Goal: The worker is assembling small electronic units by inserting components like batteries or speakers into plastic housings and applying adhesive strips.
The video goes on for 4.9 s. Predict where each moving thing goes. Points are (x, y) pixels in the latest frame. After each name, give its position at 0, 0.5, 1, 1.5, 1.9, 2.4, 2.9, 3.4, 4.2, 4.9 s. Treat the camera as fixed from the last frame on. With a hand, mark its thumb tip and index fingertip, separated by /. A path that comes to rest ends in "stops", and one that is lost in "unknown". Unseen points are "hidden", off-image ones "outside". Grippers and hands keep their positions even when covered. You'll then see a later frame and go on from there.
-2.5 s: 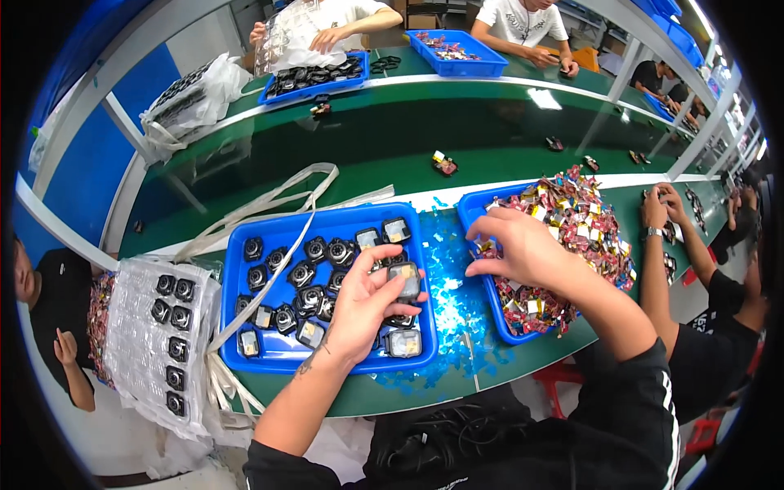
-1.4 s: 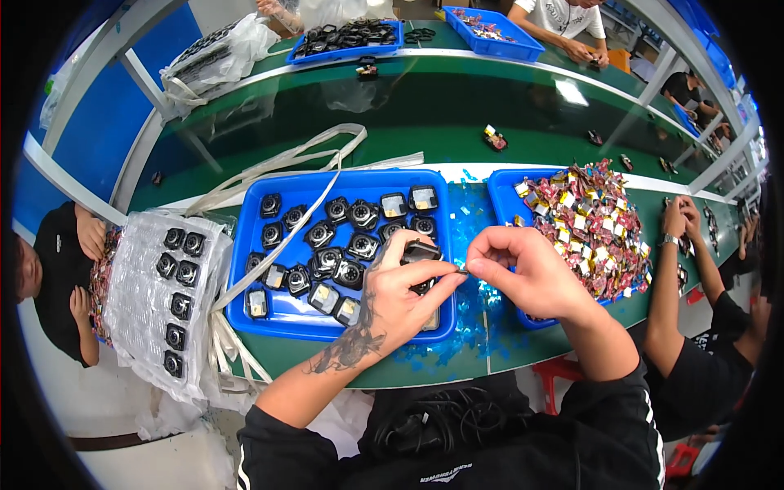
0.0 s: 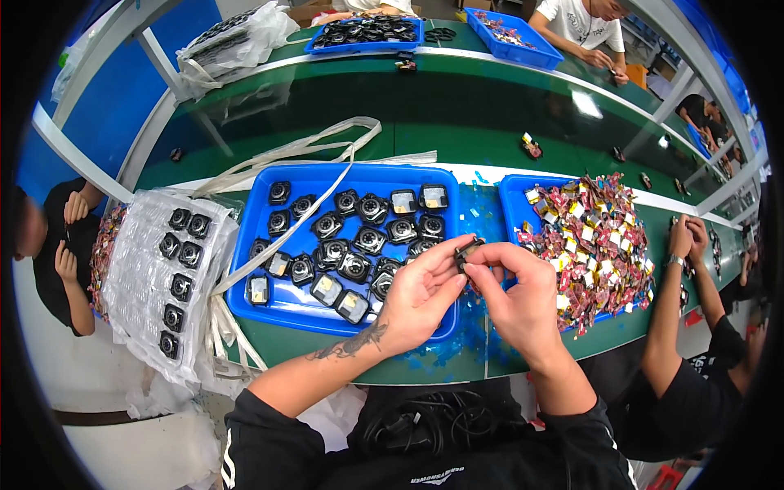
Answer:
black square plastic housing: (467, 255) (469, 256) (474, 263) (477, 280) (478, 269) (480, 277) (464, 196) (562, 152) stops
red circuit board with battery: (473, 277) (473, 280) (487, 294) (490, 301) (486, 288) (483, 288) (464, 210) (558, 149) stops
black square plastic housing: hidden hidden hidden hidden hidden hidden hidden hidden (450, 242) (470, 265)
red circuit board with battery: hidden hidden hidden hidden hidden hidden hidden hidden (484, 306) (474, 291)
left hand: (462, 284)/(472, 239) (458, 283)/(467, 240) (462, 289)/(486, 269) (466, 304)/(480, 288) (471, 300)/(486, 267) (471, 295)/(485, 255) (428, 244)/(426, 204) (398, 252)/(391, 216) (453, 246)/(462, 216) (470, 285)/(479, 277)
right hand: (473, 269)/(476, 261) (470, 272)/(483, 274) (493, 288)/(496, 277) (501, 284)/(504, 286) (485, 295)/(501, 270) (480, 285)/(504, 261) (472, 201)/(480, 168) (514, 162)/(518, 157) (521, 296)/(518, 286) (486, 274)/(490, 272)

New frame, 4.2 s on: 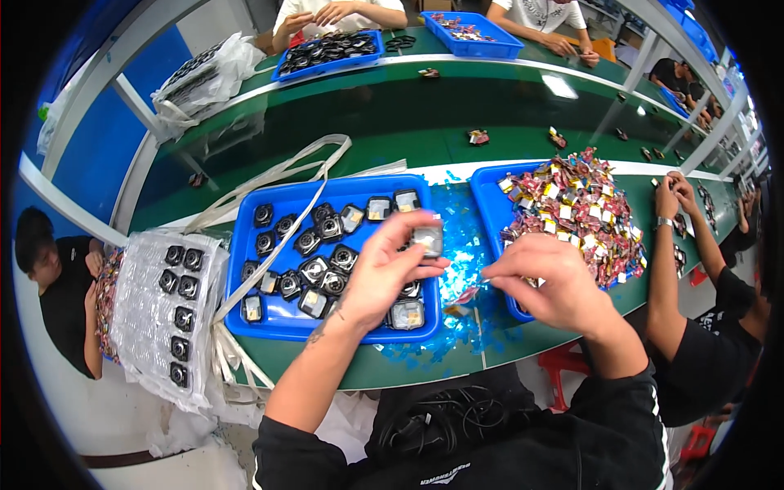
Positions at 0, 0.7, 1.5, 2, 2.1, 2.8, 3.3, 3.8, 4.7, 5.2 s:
black square plastic housing: (425, 240) (444, 259) (436, 254) (441, 254) (420, 246) (451, 265) (421, 250) (447, 255) (460, 261) (457, 267)
red circuit board with battery: (466, 296) (450, 282) (447, 273) (469, 268) (487, 272) (464, 288) (464, 301) (459, 286) (474, 285) (463, 281)
left hand: (428, 244)/(433, 214) (451, 279)/(460, 270) (444, 269)/(452, 263) (449, 273)/(455, 251) (430, 262)/(426, 234) (436, 279)/(426, 240) (381, 239)/(409, 238) (435, 269)/(444, 241) (443, 279)/(453, 251) (443, 283)/(462, 252)
right hand: (501, 281)/(495, 272) (465, 266)/(467, 263) (496, 272)/(490, 256) (482, 268)/(485, 260) (504, 257)/(500, 254) (447, 277)/(442, 274) (444, 291)/(436, 278) (458, 272)/(460, 265) (455, 275)/(483, 257) (476, 283)/(476, 277)

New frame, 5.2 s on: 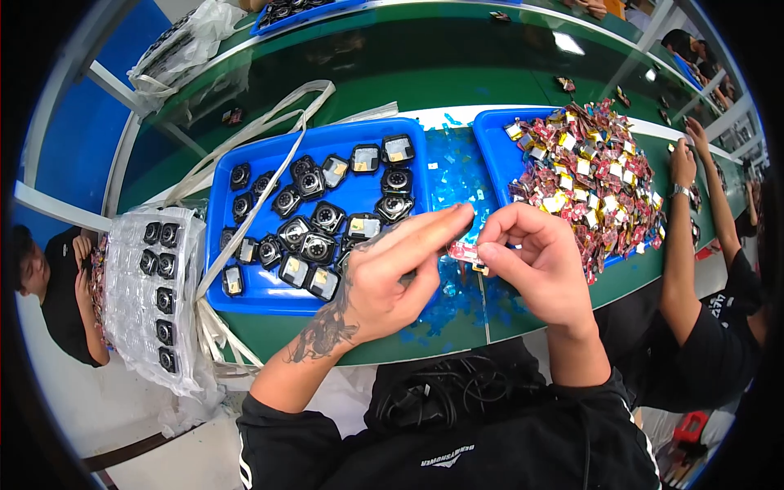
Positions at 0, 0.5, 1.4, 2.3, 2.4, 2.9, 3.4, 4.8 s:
black square plastic housing: (461, 231) (454, 238) (439, 222) (523, 56) stops
red circuit board with battery: (466, 252) (471, 254) (440, 240) (514, 53) stops
black square plastic housing: hidden hidden hidden hidden (371, 182) (416, 212) (397, 207) (416, 217)
red circuit board with battery: hidden hidden hidden hidden hidden (596, 159) (593, 160) (460, 260)
left hand: (441, 248)/(465, 210) (452, 261)/(457, 252) (453, 249)/(423, 178) (388, 210)/(357, 158) (382, 197)/(369, 161) (416, 212)/(416, 206) (410, 210)/(409, 179) (455, 253)/(456, 239)
right hand: (481, 249)/(481, 241) (480, 263)/(486, 246) (469, 230)/(471, 190) (400, 179)/(402, 169) (411, 217)/(411, 200) (600, 158)/(609, 151) (603, 165)/(601, 151) (479, 238)/(471, 208)

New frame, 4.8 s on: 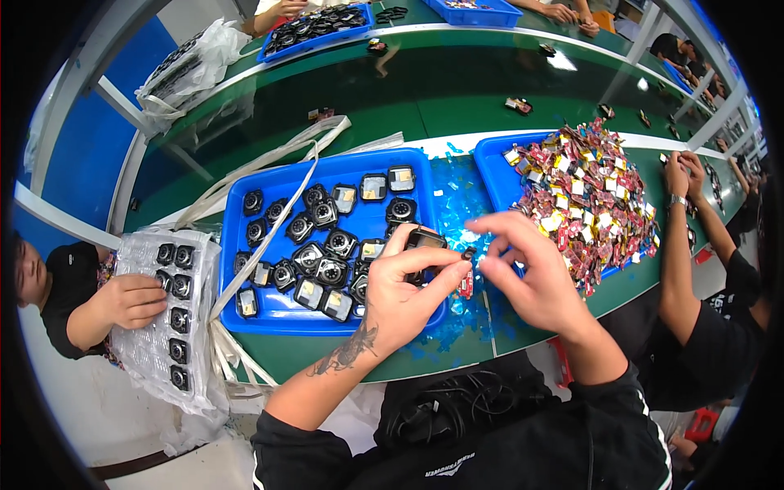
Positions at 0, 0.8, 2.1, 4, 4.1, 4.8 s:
black square plastic housing: (425, 241) (438, 237) (455, 237) (466, 258) (464, 257) (467, 243)
red circuit board with battery: (467, 279) (456, 269) (468, 283) (483, 275) (482, 271) (470, 261)
left hand: (462, 273)/(462, 260) (451, 254)/(450, 213) (451, 267)/(453, 224) (459, 284)/(470, 265) (459, 284)/(469, 266) (455, 273)/(459, 229)
right hand: (483, 258)/(476, 231) (468, 248)/(461, 233) (462, 255)/(465, 251) (492, 276)/(489, 269) (491, 274)/(489, 268) (468, 266)/(484, 245)

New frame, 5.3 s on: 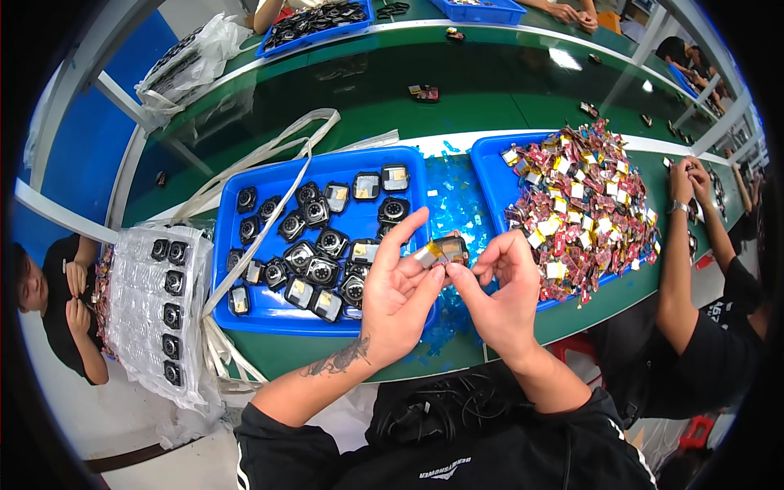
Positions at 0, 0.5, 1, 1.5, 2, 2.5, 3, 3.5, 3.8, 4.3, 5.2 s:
black square plastic housing: (451, 250) (426, 135) (502, 103) stops
red circuit board with battery: (441, 256) (413, 139) (495, 95) stops
black square plastic housing: (366, 186) (366, 186) (366, 186) (370, 221) (364, 226) (363, 215) (369, 234) (383, 226) (380, 228) (391, 228) (399, 239)
red circuit board with battery: hidden hidden hidden hidden hidden hidden (613, 167) (632, 162) (632, 163) (531, 216) (452, 259)
left hand: (441, 271)/(423, 212) (374, 219)/(365, 174) (379, 237)/(371, 213) (375, 233)/(363, 213) (355, 230)/(350, 197) (353, 217)/(352, 211) (384, 231)/(383, 223) (386, 225)/(391, 203) (396, 225)/(400, 197) (437, 267)/(441, 233) (445, 267)/(441, 255)
right hand: (453, 269)/(480, 261) (443, 145)/(449, 111) (481, 109)/(494, 104) (578, 142)/(581, 132) (572, 177)/(568, 150) (547, 227)/(540, 189) (616, 161)/(620, 147) (633, 143)/(629, 127) (633, 145)/(641, 145) (534, 205)/(551, 195) (453, 240)/(461, 235)

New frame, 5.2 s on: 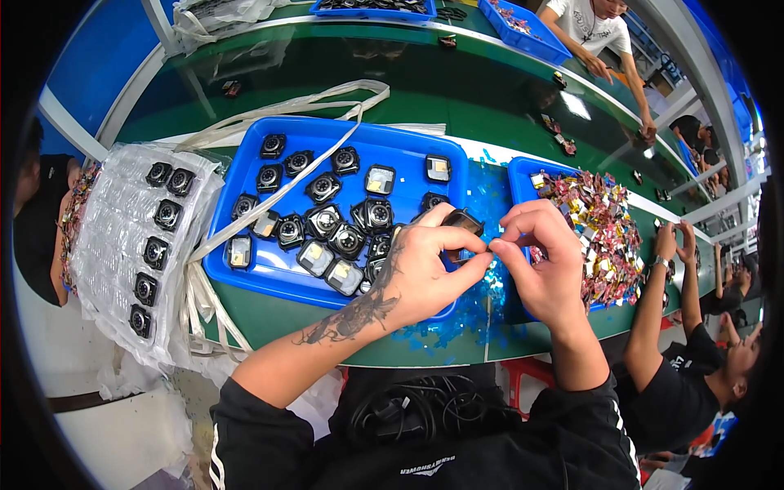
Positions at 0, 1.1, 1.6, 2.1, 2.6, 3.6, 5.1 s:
black square plastic housing: (462, 225) (477, 242) (472, 223) (480, 223) (478, 225) (482, 222) (485, 199)
red circuit board with battery: (492, 257) (499, 267) (474, 251) (480, 248) (478, 258) (489, 255) (474, 209)
left hand: (484, 263)/(481, 252) (491, 280)/(496, 275) (470, 245)/(477, 201) (472, 244)/(482, 209) (470, 248)/(479, 214) (470, 257)/(496, 229) (445, 227)/(452, 181)
right hand: (498, 240)/(508, 237) (501, 265)/(496, 248) (481, 250)/(485, 239) (487, 238)/(491, 230) (487, 240)/(494, 233) (501, 260)/(503, 244) (498, 202)/(504, 163)

